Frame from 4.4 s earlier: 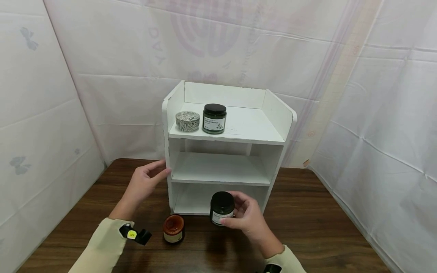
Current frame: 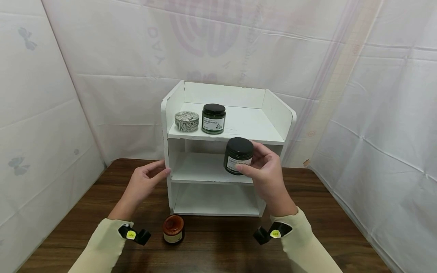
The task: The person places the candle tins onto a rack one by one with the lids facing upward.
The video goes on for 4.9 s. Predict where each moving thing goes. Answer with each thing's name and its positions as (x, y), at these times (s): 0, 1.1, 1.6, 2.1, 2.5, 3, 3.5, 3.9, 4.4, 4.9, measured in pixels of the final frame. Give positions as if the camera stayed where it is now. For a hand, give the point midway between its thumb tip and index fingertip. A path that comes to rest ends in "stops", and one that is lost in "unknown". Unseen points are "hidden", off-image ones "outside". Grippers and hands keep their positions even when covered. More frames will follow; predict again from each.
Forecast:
dark green candle jar with white label: (238, 155) (240, 134) (240, 124) (242, 119) (241, 117) (239, 118) stops
right hand: (233, 155) (235, 133) (235, 123) (237, 116) (236, 114) (234, 115) (235, 119) (234, 119) (234, 117) (244, 118)

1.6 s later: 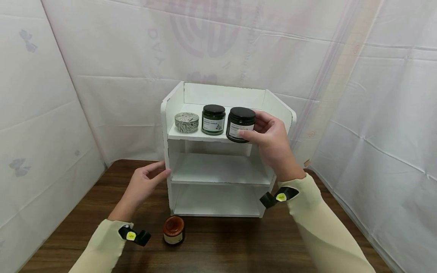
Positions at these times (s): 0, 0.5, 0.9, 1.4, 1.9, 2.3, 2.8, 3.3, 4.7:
right hand: (235, 123) (237, 117) (236, 115) (233, 116) (235, 119) (233, 120) (234, 118) (244, 119) (222, 190)

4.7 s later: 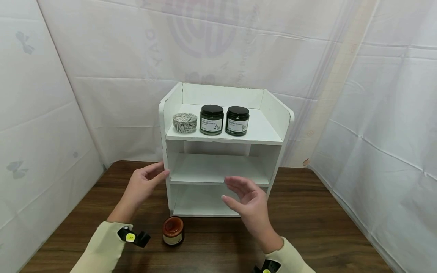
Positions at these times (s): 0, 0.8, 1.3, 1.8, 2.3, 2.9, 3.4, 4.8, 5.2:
amber candle jar with tan label: (173, 231) (173, 231) (173, 231) (173, 231) (173, 231) (174, 231) (175, 231) (181, 226) (181, 226)
right hand: (221, 190) (202, 212) (184, 221) (171, 225) (165, 229) (163, 230) (164, 231) (176, 225) (176, 222)

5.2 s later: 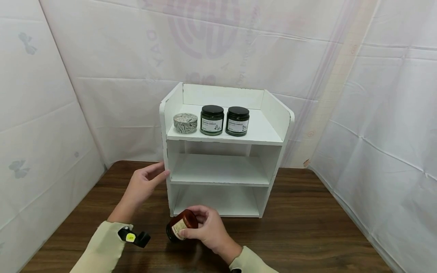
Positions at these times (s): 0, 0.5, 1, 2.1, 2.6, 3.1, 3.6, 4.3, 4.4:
amber candle jar with tan label: (182, 226) (183, 225) (186, 223) (190, 217) (193, 215) (192, 217) (194, 214) stops
right hand: (176, 222) (179, 222) (183, 221) (185, 216) (188, 216) (184, 218) (186, 214) stops

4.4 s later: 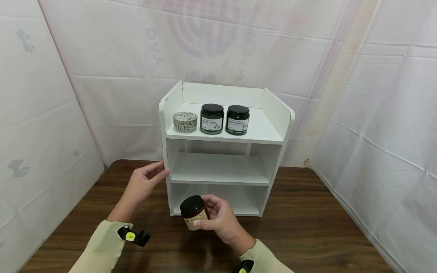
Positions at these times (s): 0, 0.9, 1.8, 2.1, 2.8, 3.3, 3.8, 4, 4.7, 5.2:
amber candle jar with tan label: (195, 212) (199, 212) (206, 206) (212, 202) (229, 183) (241, 167) (254, 147) (256, 141) (260, 128) (262, 125)
right hand: (188, 212) (190, 212) (198, 206) (204, 202) (222, 183) (235, 167) (247, 146) (249, 138) (252, 125) (259, 122)

